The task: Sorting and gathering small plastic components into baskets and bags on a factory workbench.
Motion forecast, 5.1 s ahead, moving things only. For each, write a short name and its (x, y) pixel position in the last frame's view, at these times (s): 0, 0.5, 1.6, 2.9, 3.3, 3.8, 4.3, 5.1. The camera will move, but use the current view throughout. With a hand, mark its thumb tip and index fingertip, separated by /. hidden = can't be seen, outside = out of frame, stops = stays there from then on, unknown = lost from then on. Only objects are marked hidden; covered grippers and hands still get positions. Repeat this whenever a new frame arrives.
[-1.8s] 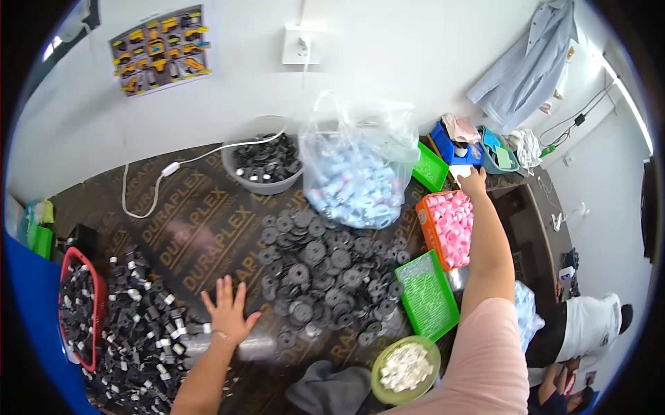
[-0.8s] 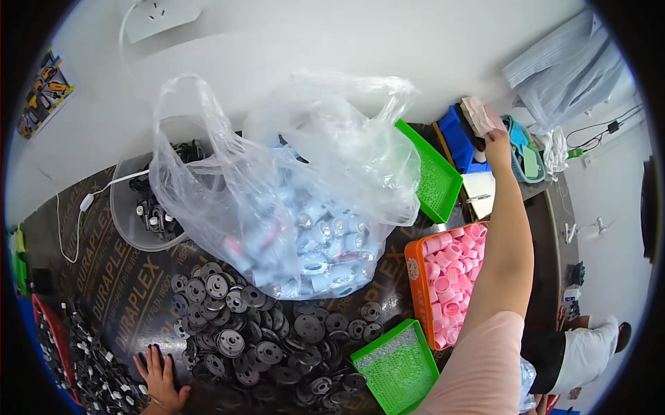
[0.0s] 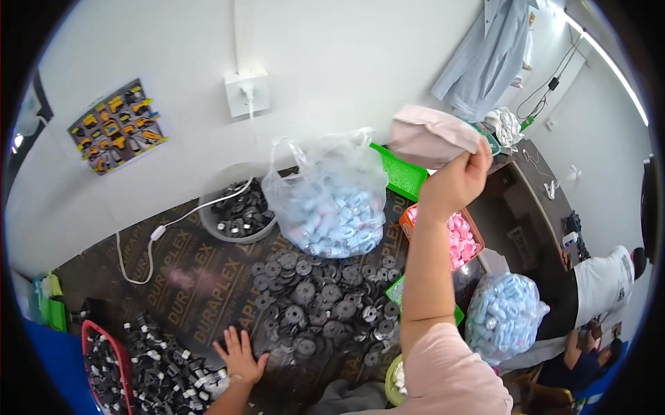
pink wet wipes pack: (434, 138) (219, 370) outside outside outside stops
left hand: (266, 359)/(241, 332) (204, 359)/(241, 343) outside outside stops
right hand: (469, 144)/(471, 133) (246, 379)/(230, 378) outside outside outside outside stops

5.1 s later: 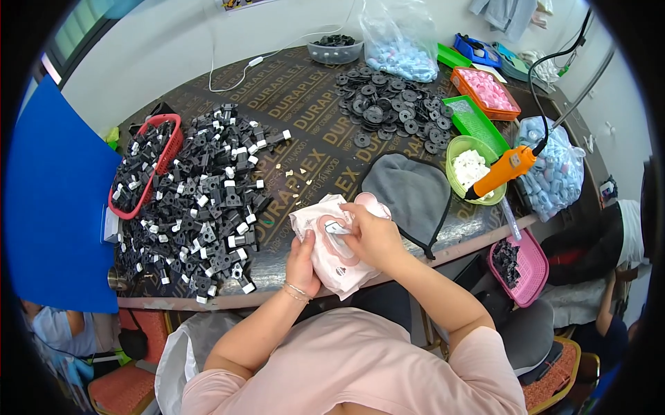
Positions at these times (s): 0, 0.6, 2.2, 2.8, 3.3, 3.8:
pink wet wipes pack: (335, 244) (334, 244) (326, 246) (300, 107) (276, 54) (276, 54)
white wet wipe: (337, 237) (334, 235) (372, 296) (397, 241) (397, 160) (392, 239)
left hand: (310, 230)/(316, 224) (310, 230)/(317, 224) (322, 244)/(318, 236) (285, 94)/(287, 97) (327, 115)/(351, 132) (379, 221)/(386, 214)
right hand: (345, 235)/(342, 207) (338, 239)/(333, 211) (351, 288)/(337, 252) (403, 218)/(397, 207) (400, 181)/(390, 155) (407, 242)/(405, 231)

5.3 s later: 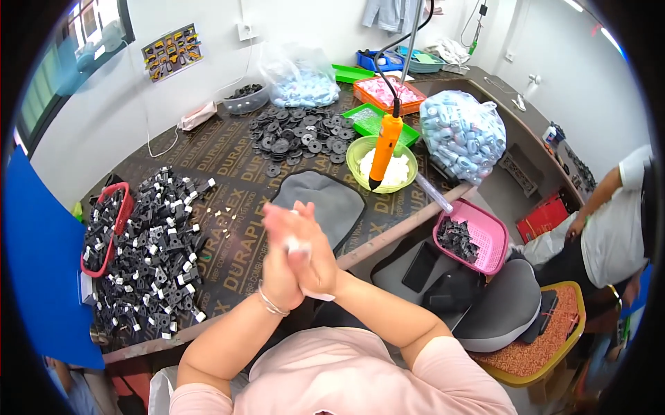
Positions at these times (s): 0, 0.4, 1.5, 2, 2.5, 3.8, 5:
white wet wipe: (298, 251) (332, 241) (289, 255) (222, 313) (210, 252) (205, 266) (184, 241)
left hand: (266, 223)/(297, 203) (276, 229)/(325, 238) (283, 234)/(246, 212) (266, 337)/(268, 307) (212, 289)/(185, 244) (198, 259)/(206, 245) (157, 231)/(150, 221)
right hand: (288, 256)/(268, 217) (310, 230)/(299, 199) (272, 195)/(256, 198) (207, 327)/(185, 313) (212, 233)/(191, 237) (194, 248)/(189, 259) (172, 260)/(175, 246)

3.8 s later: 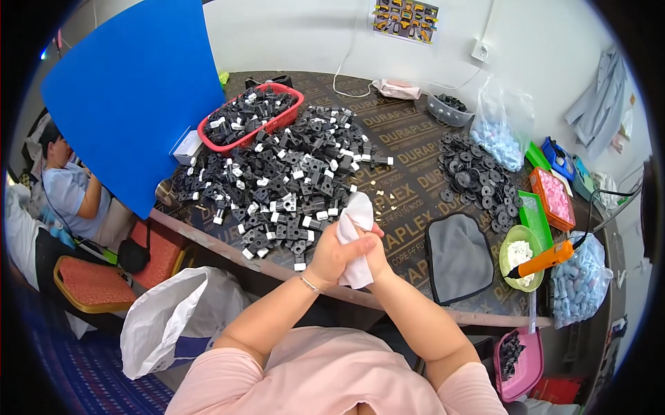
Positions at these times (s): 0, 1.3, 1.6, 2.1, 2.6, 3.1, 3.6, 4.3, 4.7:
white wet wipe: (356, 239) (354, 204) (364, 220) (373, 220) (400, 201) (428, 246) (464, 303) (491, 312) (465, 290)
gray and blue fabric mask: (459, 257) (459, 257) (459, 257) (459, 257) (459, 257) (459, 257) (459, 257) (442, 208) (394, 179)
left hand: (364, 233)/(372, 222) (338, 176)/(327, 157) (352, 195)/(372, 172) (365, 198)/(374, 181) (397, 209)/(407, 206) (415, 196)/(447, 199) (464, 271)/(472, 252) (420, 173)/(427, 179) (377, 140)/(376, 153)
right hand: (354, 214)/(341, 219) (338, 214)/(334, 195) (378, 223)/(381, 191) (409, 199)/(433, 183) (426, 218)/(421, 204) (488, 240)/(455, 225) (492, 301)/(477, 280) (497, 315)/(493, 302) (431, 291)/(457, 274)

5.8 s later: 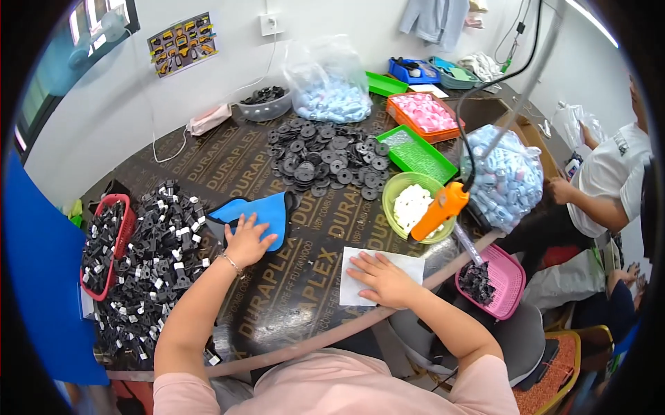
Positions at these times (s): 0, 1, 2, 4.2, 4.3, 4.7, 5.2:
white wet wipe: (380, 277) (262, 196) (235, 224) (324, 272) (316, 316) (247, 332) (234, 324)
gray and blue fabric mask: (255, 220) (148, 173) (98, 256) hidden (111, 386) (161, 413) (166, 383)
pile of black and white plastic parts: (154, 270) (154, 270) (167, 255) (159, 278) (159, 278) (159, 278) (158, 284)
left hand: (276, 238)/(266, 227) (130, 167)/(130, 167) (73, 267)/(70, 263) unknown
right hand: (363, 293)/(350, 270) (239, 194)/(250, 171) (217, 247)/(214, 239) (304, 292)/(291, 271) (309, 332)/(287, 320) (248, 354)/(226, 354) (230, 332)/(219, 326)

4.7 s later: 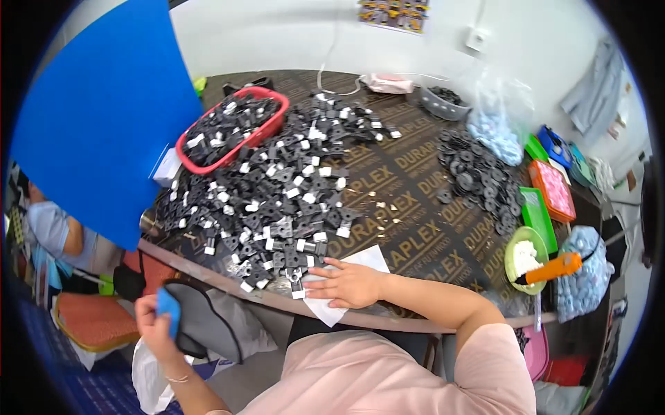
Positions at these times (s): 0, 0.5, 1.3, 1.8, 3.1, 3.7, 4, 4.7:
white wet wipe: (346, 284) (336, 271) (432, 146) (357, 287) (333, 237) (312, 273) (462, 289) (497, 271)
gray and blue fabric mask: (197, 320) (220, 289) (296, 189) (188, 238) (185, 318) (248, 339) (267, 307) (304, 280)
pile of black and white plastic parts: (272, 195) (274, 192) (294, 150) stops
left hand: (166, 317)/(158, 303) (295, 296)/(271, 241) (327, 162)/(324, 135) (172, 203)/(178, 182) (154, 299)/(156, 279) (217, 296)/(219, 279) (256, 292)/(248, 255) (289, 254)/(290, 239)
right hand: (331, 305)/(309, 294) (326, 276)/(317, 264) (448, 131)/(430, 126) (342, 313)/(318, 299) (310, 232)/(321, 206) (286, 288)/(284, 256) (442, 289)/(455, 264) (469, 247)/(477, 234)

